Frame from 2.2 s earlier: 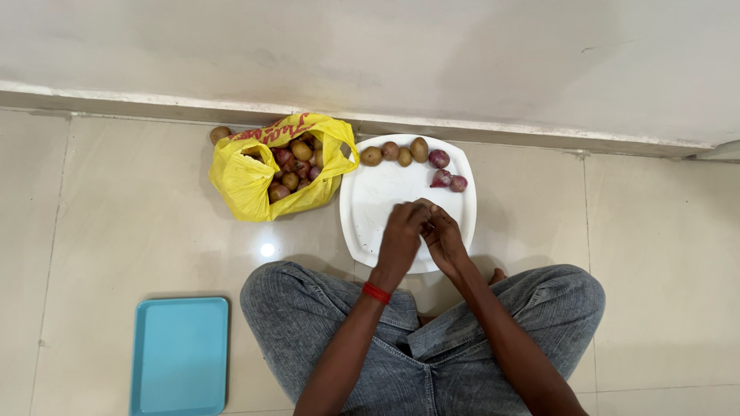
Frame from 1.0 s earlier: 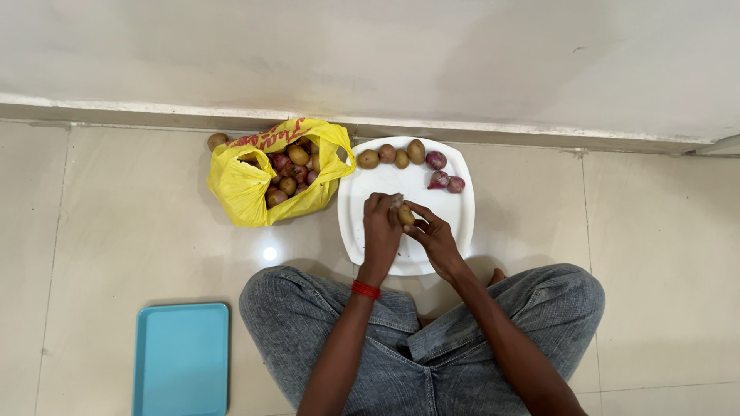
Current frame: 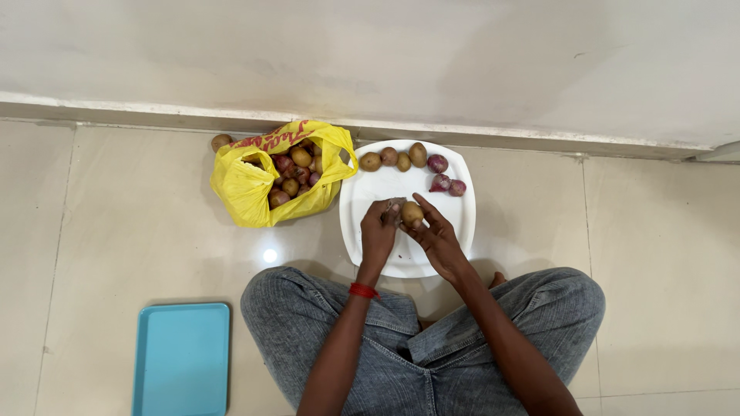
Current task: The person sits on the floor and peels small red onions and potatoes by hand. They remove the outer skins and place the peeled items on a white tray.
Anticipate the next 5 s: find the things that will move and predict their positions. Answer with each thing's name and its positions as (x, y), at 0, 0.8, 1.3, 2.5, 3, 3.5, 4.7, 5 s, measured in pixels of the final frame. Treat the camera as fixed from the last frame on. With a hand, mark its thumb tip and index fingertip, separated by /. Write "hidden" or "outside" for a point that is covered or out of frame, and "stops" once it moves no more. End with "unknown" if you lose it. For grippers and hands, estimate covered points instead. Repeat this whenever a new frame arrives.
left hand: (395, 205)/(399, 201) (408, 224)/(411, 200) (398, 217)/(400, 200) (411, 239)/(428, 220) (394, 210)/(397, 201) (404, 221)/(410, 198) (403, 217)/(407, 209) (394, 208)/(395, 202)
right hand: (415, 222)/(413, 198) (430, 213)/(414, 212) (420, 219)/(409, 208) (415, 229)/(414, 207) (418, 217)/(408, 204) (410, 229)/(410, 203) (425, 211)/(421, 197) (423, 213)/(416, 198)

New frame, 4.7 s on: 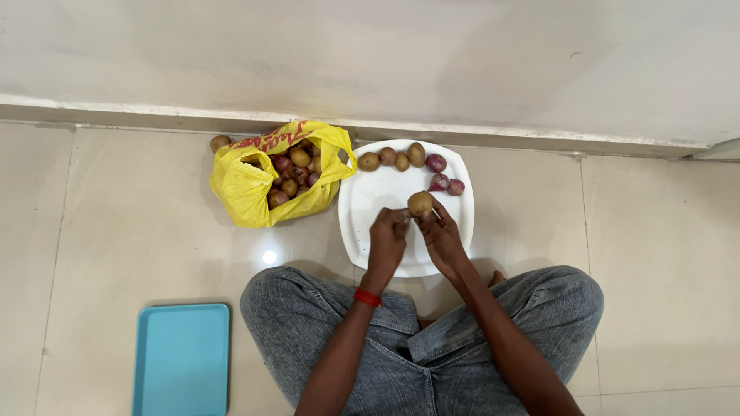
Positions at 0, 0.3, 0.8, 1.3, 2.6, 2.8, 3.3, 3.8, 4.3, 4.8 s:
small brown potato: (421, 205) (414, 210) (418, 209) (420, 215) (416, 218) (416, 218) (417, 220) (417, 218) (415, 218) (424, 212)
small grey cloth scrap: (402, 216) (395, 206) (407, 210) (426, 216) (406, 208) (430, 216) (412, 209) (406, 213) (404, 211) (423, 223)
left hand: (403, 218)/(407, 210) (394, 209)/(394, 203) (404, 221)/(414, 205) (416, 229)/(430, 211) (403, 222)/(412, 204) (422, 236)/(433, 216) (416, 225)/(421, 205) (404, 219)/(408, 202) (402, 222)/(409, 207) (415, 236)/(429, 220)
right hand: (425, 212)/(420, 198) (422, 214)/(416, 199) (430, 208)/(414, 204) (432, 210)/(414, 210) (431, 211)/(411, 211) (435, 210)/(414, 209) (429, 212)/(411, 215) (434, 211)/(416, 210) (428, 212)/(413, 210) (438, 206)/(423, 211)

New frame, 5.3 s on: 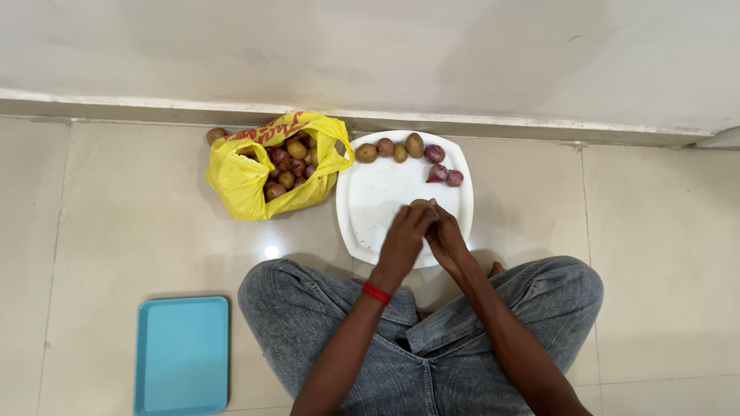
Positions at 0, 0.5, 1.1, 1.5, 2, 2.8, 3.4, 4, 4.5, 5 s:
small grey cloth scrap: (428, 214) (391, 203) (423, 212) (432, 209) (414, 201) (404, 204) (420, 207) (412, 202) (422, 210) (416, 204)
left hand: (421, 229)/(433, 210) (390, 198)/(389, 197) (416, 223)/(427, 208) (421, 229)/(438, 212) (411, 213)/(420, 196) (405, 204)/(408, 195) (418, 225)/(424, 204) (414, 217)/(418, 197) (421, 226)/(431, 207) (416, 219)/(422, 200)
right hand: (435, 201)/(419, 206) (437, 196)/(421, 188) (441, 197)/(424, 196) (432, 204)/(421, 197) (435, 202)/(421, 204) (434, 201)/(415, 206) (432, 203)/(419, 210) (434, 204)/(416, 209) (437, 202)/(420, 208) (434, 203)/(414, 209)

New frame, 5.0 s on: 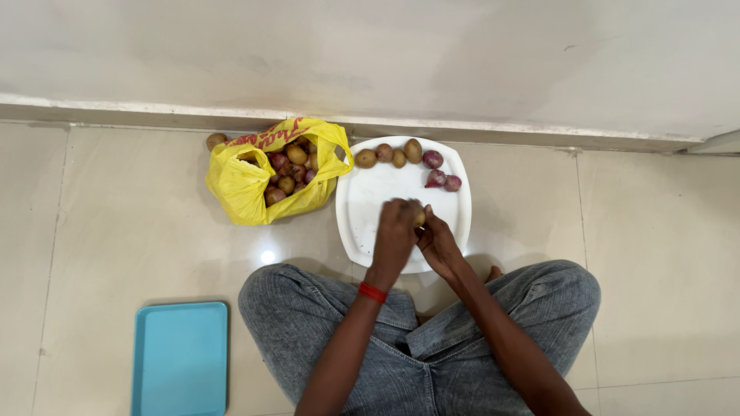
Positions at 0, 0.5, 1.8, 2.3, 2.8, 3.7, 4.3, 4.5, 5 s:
small grey cloth scrap: (412, 208) (408, 209) (405, 207) (420, 216) (421, 214) (416, 213) (401, 203) (399, 204) (393, 207)
left hand: (412, 223)/(418, 204) (412, 220)/(415, 202) (410, 217)/(411, 199) (419, 229)/(423, 211) (416, 230)/(424, 213) (410, 226)/(423, 211) (401, 216)/(408, 203) (412, 231)/(422, 217) (394, 204)/(394, 200)
right hand: (429, 206)/(409, 212) (426, 208)/(409, 214) (431, 202)/(412, 209) (433, 207)/(412, 208) (425, 208)/(408, 203) (412, 224)/(413, 198) (411, 225)/(421, 202) (415, 225)/(422, 200) (407, 220)/(410, 199)

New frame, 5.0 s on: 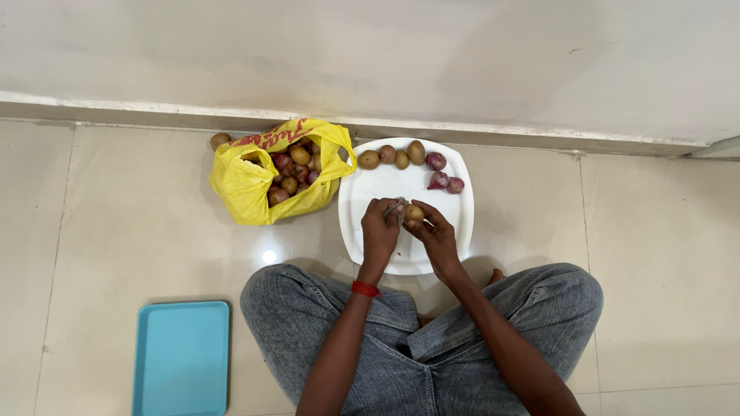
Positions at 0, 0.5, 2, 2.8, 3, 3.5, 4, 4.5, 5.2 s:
small grey cloth scrap: (397, 210) (408, 211) (408, 210) (410, 211) (420, 216) (411, 209) (409, 210) (430, 220) (424, 219)
left hand: (398, 207)/(398, 203) (404, 216)/(409, 207) (408, 221)/(415, 208) (409, 223)/(414, 210) (415, 232)/(423, 219) (412, 222)/(416, 209) (409, 216)/(413, 205) (428, 234)/(436, 220) (417, 232)/(429, 214)
right hand: (410, 223)/(413, 202) (430, 209)/(417, 210) (432, 208)/(421, 203) (429, 209)/(412, 203) (429, 209)/(413, 205) (429, 210)/(412, 207) (432, 208)/(416, 204) (436, 207)/(422, 212) (431, 212)/(418, 206)

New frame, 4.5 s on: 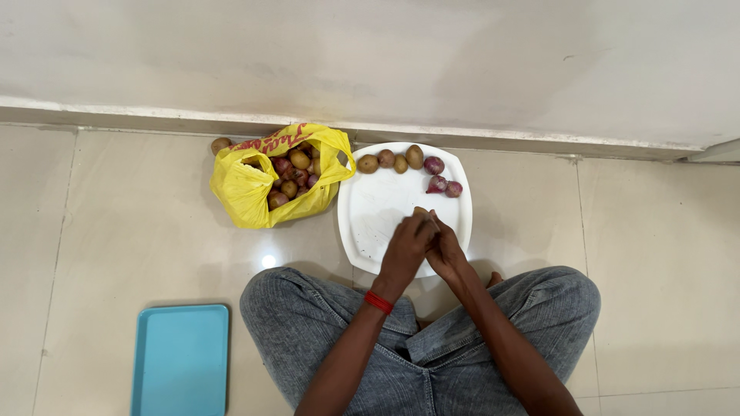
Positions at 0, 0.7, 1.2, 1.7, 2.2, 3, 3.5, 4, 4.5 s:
small grey cloth scrap: (428, 223) (422, 222) (430, 223) (415, 215) (403, 212) (406, 211) (412, 216) (402, 219) (422, 222)
left hand: (426, 237)/(434, 223) (416, 235)/(427, 217) (420, 240)/(431, 225) (418, 225)/(423, 215) (404, 216)/(408, 208) (407, 223)/(411, 210) (410, 227)/(418, 215) (404, 214)/(403, 213) (418, 234)/(427, 222)

